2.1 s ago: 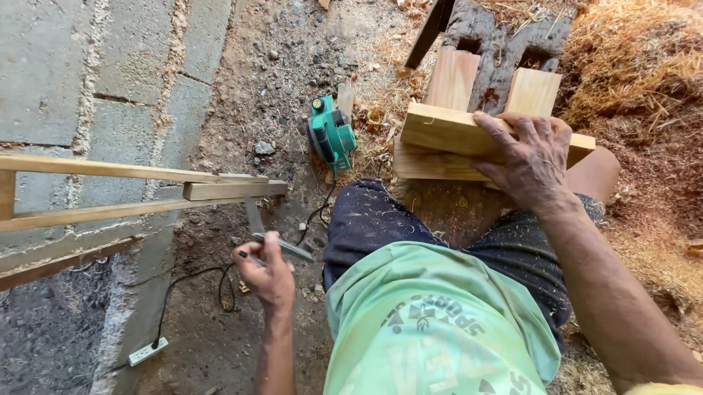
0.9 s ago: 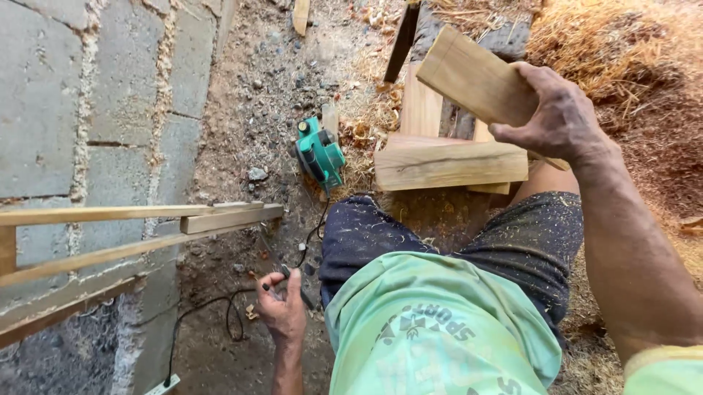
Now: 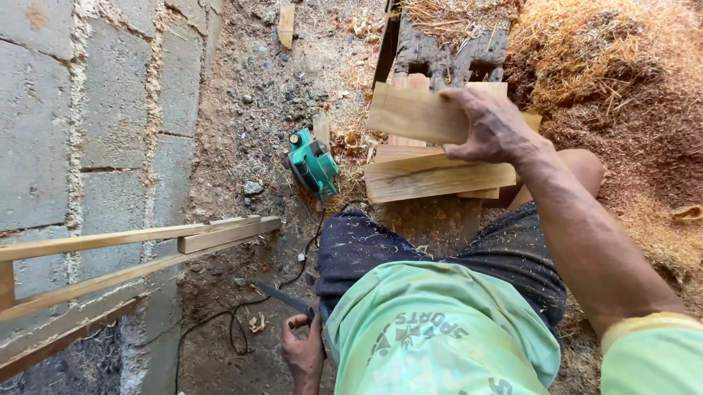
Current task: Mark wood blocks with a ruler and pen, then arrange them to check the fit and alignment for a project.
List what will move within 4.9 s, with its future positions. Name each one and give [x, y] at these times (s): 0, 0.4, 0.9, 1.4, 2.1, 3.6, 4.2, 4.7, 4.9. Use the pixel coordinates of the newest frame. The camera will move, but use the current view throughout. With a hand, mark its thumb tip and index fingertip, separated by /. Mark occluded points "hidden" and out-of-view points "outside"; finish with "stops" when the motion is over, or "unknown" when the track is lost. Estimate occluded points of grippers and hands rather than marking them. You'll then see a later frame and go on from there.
metal try square: [288, 300] [289, 305] [283, 293] [280, 282] [277, 295] [258, 218] [345, 182] [341, 180] [340, 180]
wood block with dark streak: [439, 180] [439, 180] [439, 180] [439, 180] [439, 180] [452, 189] [463, 197] [458, 205] [458, 207]
plain yellowish wood block: [450, 118] [447, 176] [443, 226] [458, 179] [459, 164] stops
black pen: hidden hidden hidden hidden hidden [214, 307] [228, 249] [240, 203] [236, 201]
left hand: [318, 318]/[306, 321] [316, 316]/[304, 321] [308, 304]/[294, 308] [300, 290]/[288, 296] [305, 306]/[292, 311] [236, 277]/[220, 266] [276, 206]/[281, 209] [270, 195]/[274, 186] [268, 195]/[272, 186]
right hand: [449, 156]/[446, 96] [442, 207]/[431, 150] [446, 245]/[427, 199] [452, 206]/[453, 153] [449, 198]/[452, 142] [448, 195]/[453, 154] [459, 196]/[464, 157] [453, 203]/[457, 162] [452, 205]/[456, 163]

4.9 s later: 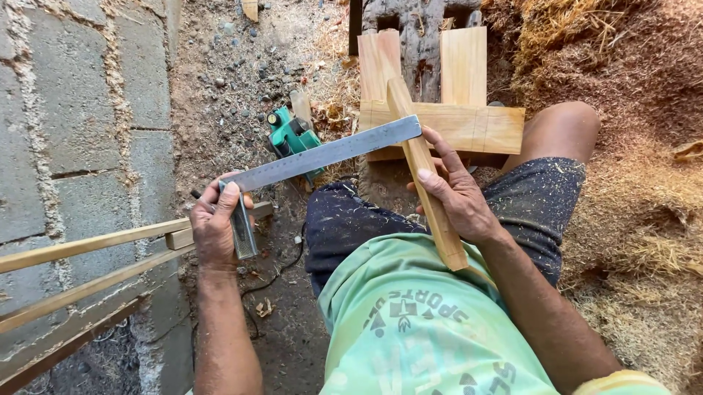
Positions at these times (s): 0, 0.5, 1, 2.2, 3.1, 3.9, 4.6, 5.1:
metal try square: [308, 161] [307, 162] [308, 162] [307, 164] [306, 165] [294, 172] [324, 192] [296, 176]
wood block with dark streak: [426, 176] [426, 176] [425, 176] [425, 177] [425, 177] [424, 171] [461, 136] [468, 144]
black pen: [200, 196] [200, 198] [201, 199] [200, 201] [198, 203] [194, 221] [249, 262] [258, 276]
left hand: [232, 186]/[237, 176] [233, 186]/[237, 176] [233, 187]/[238, 176] [232, 189]/[237, 178] [232, 192]/[234, 181] [221, 208]/[224, 195] [276, 267]/[268, 260] [290, 278]/[292, 247]
right hand: [422, 174]/[424, 129] [422, 174]/[424, 129] [421, 176]/[429, 130] [420, 177]/[424, 132] [420, 179]/[428, 131] [429, 165]/[442, 129] [462, 152]/[480, 128] [487, 139]/[493, 124]

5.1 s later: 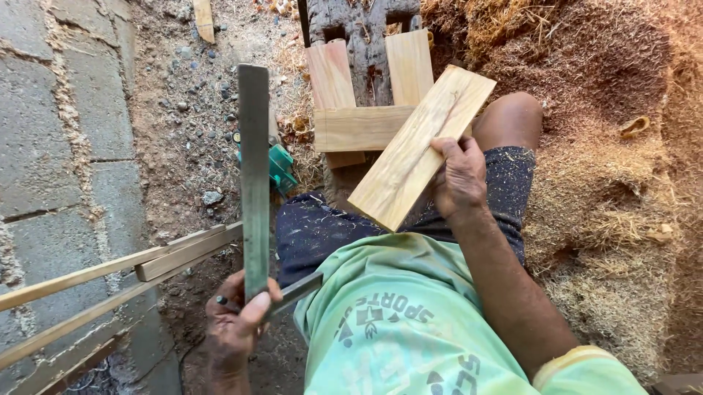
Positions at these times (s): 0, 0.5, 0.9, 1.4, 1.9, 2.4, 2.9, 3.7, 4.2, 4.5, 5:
metal try square: [256, 197] [283, 320] [382, 235] [386, 237] [396, 236] [384, 226] [386, 230] [442, 177] [440, 181] [418, 230] [377, 213]
wood block with dark streak: [422, 148] [433, 138] [449, 126] [459, 117] [476, 118] [438, 131] [488, 112] [480, 120] [472, 124] [488, 123] [447, 156]
black pen: [226, 303] [286, 310] [339, 316] [335, 323] [342, 325] hidden hidden [424, 220] [420, 230] [391, 296] hidden
left hand: [260, 301]/[259, 269] [303, 323]/[313, 280] [346, 306]/[357, 267] [354, 309]/[361, 271] [362, 305]/[369, 270] [380, 282]/[374, 234] [379, 261]/[387, 219] [443, 211]/[442, 169] [433, 223]/[434, 175] [412, 276]/[415, 230] [380, 249]/[373, 210]
right hand: [437, 141]/[443, 126] [460, 118]/[430, 104] [482, 122]/[428, 104] [499, 157]/[439, 103] [443, 157]/[440, 113] [433, 179]/[414, 133] [466, 144]/[510, 125] [510, 164]/[473, 116] [491, 176]/[493, 123] [547, 135]/[500, 88] [477, 126]/[426, 120]

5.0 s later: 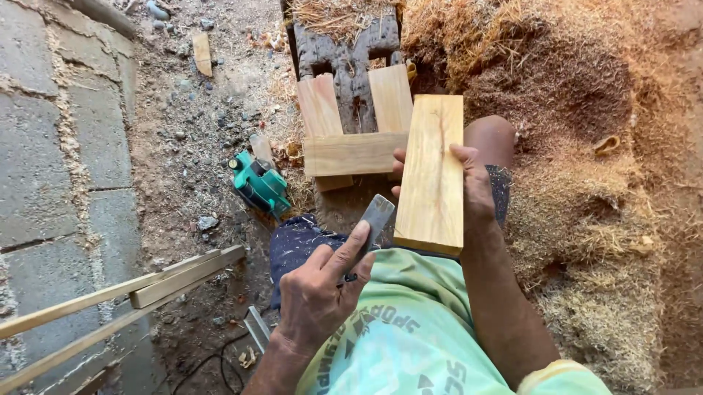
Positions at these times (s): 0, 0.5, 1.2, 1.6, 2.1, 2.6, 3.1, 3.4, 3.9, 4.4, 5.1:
metal try square: [368, 227] [349, 220] [347, 218] [343, 219] [351, 220] [361, 233] [390, 214] [391, 216] [394, 217] [391, 213] [400, 187]
wood block with dark streak: [432, 173] [416, 174] [415, 175] [424, 168] [429, 162] [451, 154] [457, 144] [453, 146] [458, 147] [438, 151] [420, 168]
black pen: hidden hidden hidden hidden hidden hidden [386, 248] [388, 252] [390, 256] [386, 253] [391, 234]
left hand: [372, 261]/[364, 224] [354, 254]/[342, 219] [353, 251]/[340, 217] [350, 249]/[337, 216] [356, 253]/[344, 219] [374, 257]/[352, 215] [393, 234]/[380, 190] [393, 238]/[384, 193] [394, 238]/[387, 196] [387, 238]/[385, 193] [396, 216]/[383, 168]
right hand: [457, 145]/[411, 141] [412, 189]/[399, 156] [418, 199]/[395, 155] [422, 191]/[404, 150] [423, 184]/[411, 140] [507, 161]/[433, 130] [506, 170]/[446, 123] [503, 172]/[436, 126] [508, 173]/[440, 129] [486, 160]/[412, 129] [458, 175]/[382, 159]

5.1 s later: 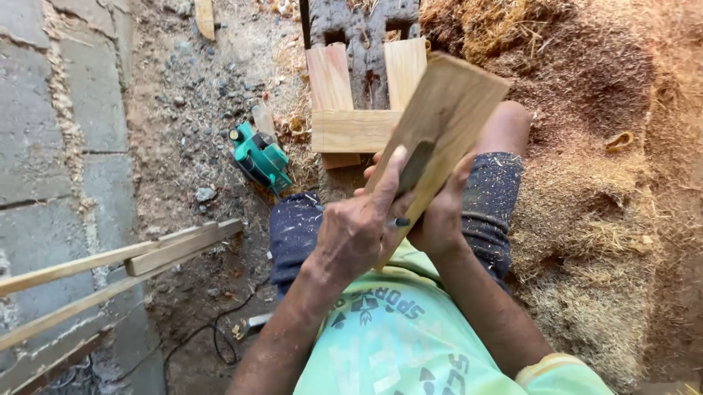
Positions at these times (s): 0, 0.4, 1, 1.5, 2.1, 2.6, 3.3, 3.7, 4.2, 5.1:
metal try square: [411, 173] [395, 199] [402, 210] [394, 198] [401, 194] [406, 193] [363, 190] [254, 291] [281, 331] [313, 154]
wood block with dark streak: [432, 154] [437, 147] [436, 150] [443, 142] [446, 142] [452, 151] [435, 157] [424, 150] [429, 102] [386, 185]
black pen: [399, 222] [386, 244] [387, 257] [387, 237] [391, 235] [391, 233] hidden hidden hidden hidden
left hand: [405, 203]/[395, 153] [391, 225]/[380, 179] [396, 240]/[399, 197] [390, 221]/[382, 202] [394, 218]/[392, 175] [394, 219]/[397, 176] [367, 212]/[355, 172] [245, 261]/[247, 263] [273, 317]/[280, 321] [333, 166]/[317, 137]
right hand: [472, 163]/[391, 143] [490, 160]/[420, 120] [490, 148]/[412, 120] [493, 161]/[426, 123] [491, 174]/[430, 131] [491, 186]/[427, 141] [441, 155]/[404, 137] [449, 117]/[416, 119] [427, 78]/[392, 82] [388, 140]/[345, 175]

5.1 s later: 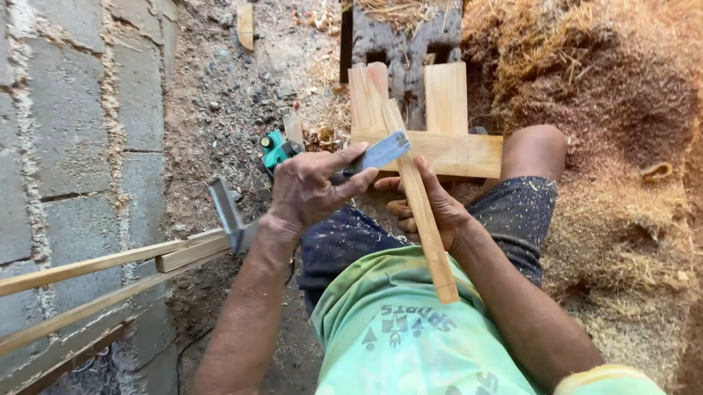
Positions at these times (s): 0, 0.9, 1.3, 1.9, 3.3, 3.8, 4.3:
metal try square: [354, 165] [352, 185] [348, 186] [347, 186] hidden hidden hidden
wood block with dark streak: [420, 200] [419, 218] [417, 218] [416, 217] [408, 54] [410, 57] [409, 47]
left hand: [373, 178]/[359, 148] [369, 196]/[361, 169] stops
right hand: [427, 156]/[379, 187] [419, 170]/[384, 210] [415, 170]/[384, 210] [414, 171]/[386, 210] [414, 33]/[419, 19] [382, 67]/[434, 13] [423, 61]/[453, 34]

